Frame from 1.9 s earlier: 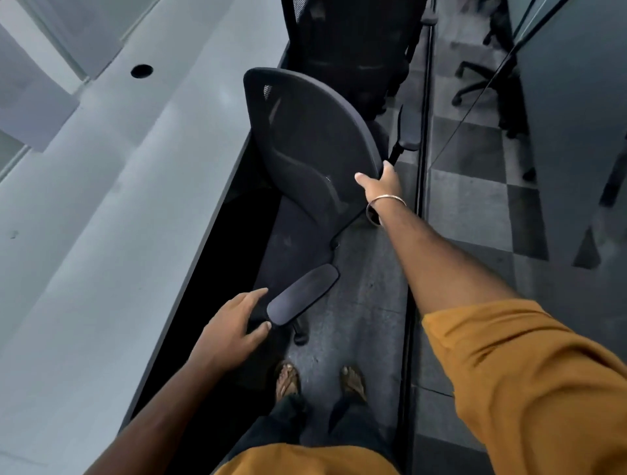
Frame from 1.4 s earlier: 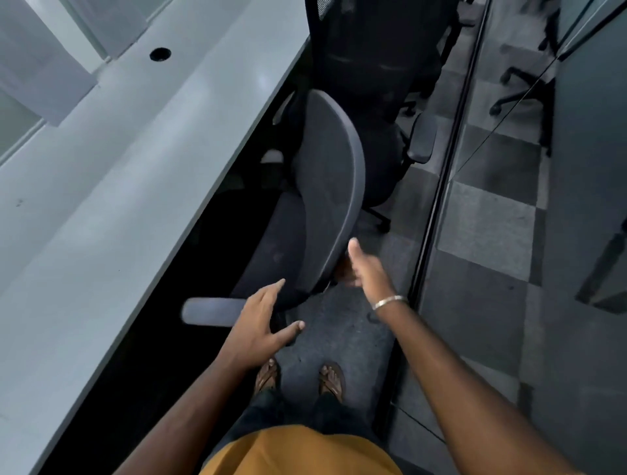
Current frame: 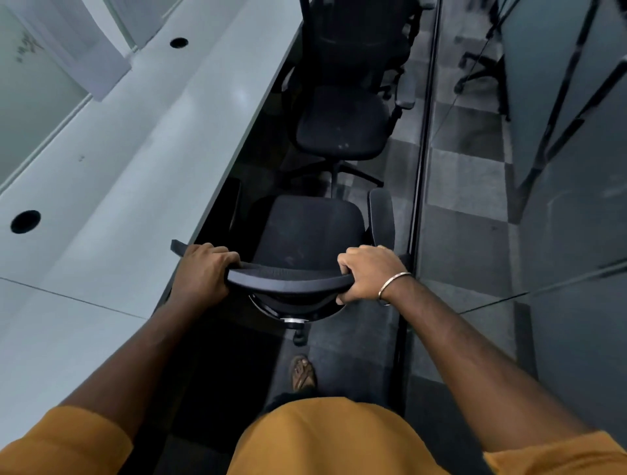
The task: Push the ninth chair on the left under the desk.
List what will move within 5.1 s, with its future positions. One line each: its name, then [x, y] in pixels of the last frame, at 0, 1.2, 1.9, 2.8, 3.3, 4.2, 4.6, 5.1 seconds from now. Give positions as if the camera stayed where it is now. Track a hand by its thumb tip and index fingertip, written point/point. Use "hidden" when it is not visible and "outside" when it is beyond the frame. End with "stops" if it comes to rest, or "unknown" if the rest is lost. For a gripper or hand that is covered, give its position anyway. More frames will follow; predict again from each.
black mesh-back office chair: [302, 257] [283, 400] outside outside outside outside outside outside
left hand: [222, 280]/[235, 270] [189, 426]/[201, 408] outside outside outside outside outside outside
right hand: [336, 304]/[349, 275] [302, 469]/[336, 432] outside outside outside outside outside outside

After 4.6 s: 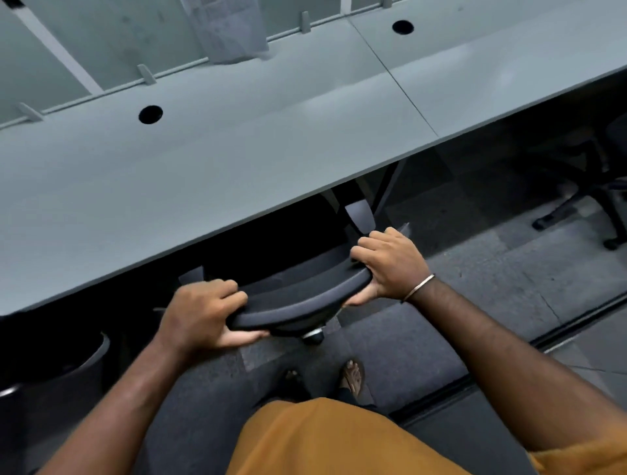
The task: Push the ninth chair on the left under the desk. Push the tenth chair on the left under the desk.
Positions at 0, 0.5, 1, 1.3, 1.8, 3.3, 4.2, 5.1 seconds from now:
black mesh-back office chair: [294, 284] [272, 260] [332, 225] [334, 224] [293, 215] stops
black mesh-back office chair: [609, 162] [609, 162] [609, 162] [609, 162] [609, 162] [609, 162] [609, 162] outside
left hand: [266, 329]/[231, 313] [220, 273]/[195, 249] [303, 223]/[270, 211] [317, 218]/[284, 207] [401, 239]/[405, 190] outside outside outside
right hand: [342, 304]/[366, 262] [292, 256]/[326, 232] [355, 195]/[369, 170] [374, 194]/[379, 159] [433, 226]/[445, 183] outside outside outside

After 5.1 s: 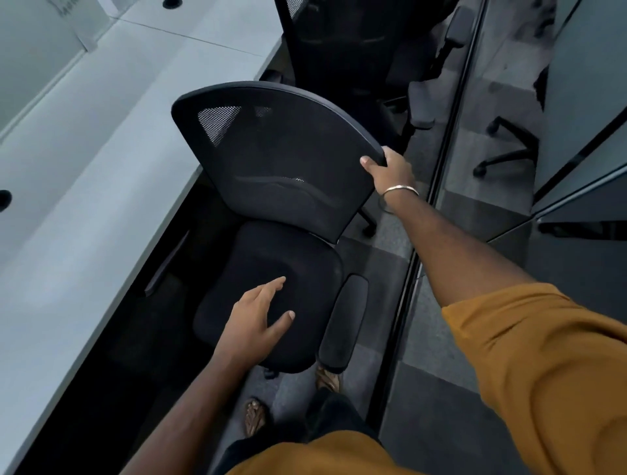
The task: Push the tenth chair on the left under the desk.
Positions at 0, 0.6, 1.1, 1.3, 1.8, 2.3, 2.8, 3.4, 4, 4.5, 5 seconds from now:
black mesh-back office chair: [279, 230] [317, 272] [292, 311] [279, 307] [263, 339] [236, 419] outside outside outside outside outside
left hand: [290, 310]/[280, 275] [334, 375]/[327, 325] [185, 474]/[202, 434] outside/[152, 438] outside outside outside outside outside outside outside
right hand: [363, 157]/[368, 161] [339, 404]/[351, 373] [332, 469]/[327, 435] outside/[281, 455] outside outside outside outside unknown

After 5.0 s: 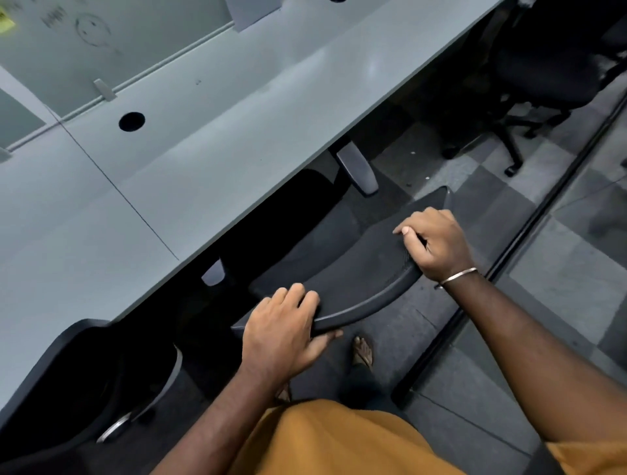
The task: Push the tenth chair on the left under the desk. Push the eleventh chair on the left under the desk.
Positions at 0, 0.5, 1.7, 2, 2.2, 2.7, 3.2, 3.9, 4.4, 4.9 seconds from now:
black mesh-back office chair: [318, 264] [333, 220] [305, 192] [307, 193] [309, 190] [306, 197] [306, 197] [306, 197] hidden hidden
left hand: [339, 332]/[308, 312] [332, 274]/[309, 256] [301, 213]/[270, 208] [298, 219]/[276, 206] [296, 216]/[286, 194] [358, 198]/[364, 175] [450, 203]/[448, 179] [539, 153]/[532, 137] [563, 95]/[559, 85] [601, 61]/[597, 54]
right hand: [406, 227]/[399, 235] [370, 183]/[377, 198] [336, 143]/[330, 151] [338, 154]/[336, 142] [336, 161]/[351, 136] [383, 184]/[401, 164] [483, 207]/[490, 202] [561, 174]/[563, 173] [594, 116]/[596, 115] outside

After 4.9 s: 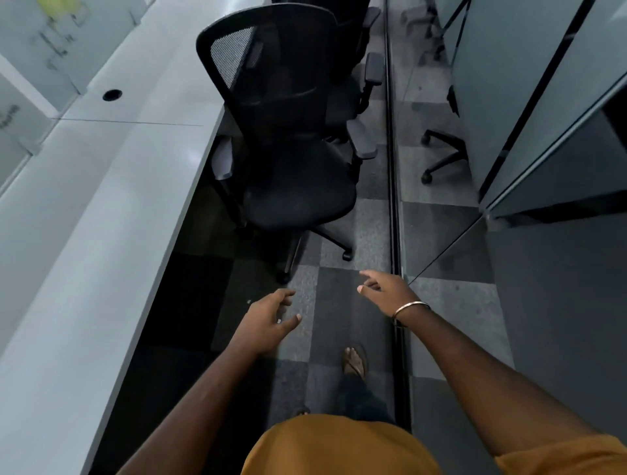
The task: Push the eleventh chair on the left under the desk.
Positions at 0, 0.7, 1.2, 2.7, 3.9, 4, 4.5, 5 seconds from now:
black mesh-back office chair: [294, 152] [294, 152] [294, 152] [316, 163] [328, 207] [328, 206] [324, 216] [313, 228]
left hand: [298, 315]/[292, 290] [311, 199]/[305, 186] [294, 132]/[290, 122] [341, 118]/[335, 112] [390, 190]/[373, 174] [394, 201]/[373, 184] [335, 223]/[333, 212] [274, 247]/[277, 239]
right hand: [360, 288]/[362, 274] [359, 180]/[358, 174] [333, 91]/[337, 86] [384, 84]/[388, 76] [378, 240]/[371, 217] [377, 255]/[366, 233] [417, 183]/[400, 163] [368, 239]/[350, 221]

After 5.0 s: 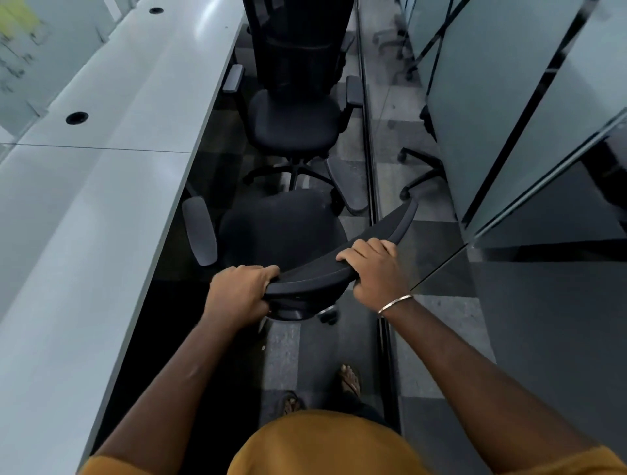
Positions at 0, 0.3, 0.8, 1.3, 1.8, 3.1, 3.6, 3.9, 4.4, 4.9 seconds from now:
black mesh-back office chair: [299, 255] [280, 280] [283, 326] [295, 398] outside outside outside [190, 392] [161, 267] [175, 213]
left hand: [264, 295]/[267, 285] [224, 324]/[235, 309] [205, 374]/[219, 350] outside/[191, 437] outside outside outside [236, 431]/[215, 442] [196, 302]/[175, 311] [188, 263]/[170, 268]
right hand: [362, 281]/[343, 262] [356, 303]/[350, 278] [333, 380]/[334, 328] outside/[329, 423] outside outside [262, 452]/[283, 461] [227, 357]/[248, 369] [180, 244]/[198, 256] [167, 211]/[188, 214]

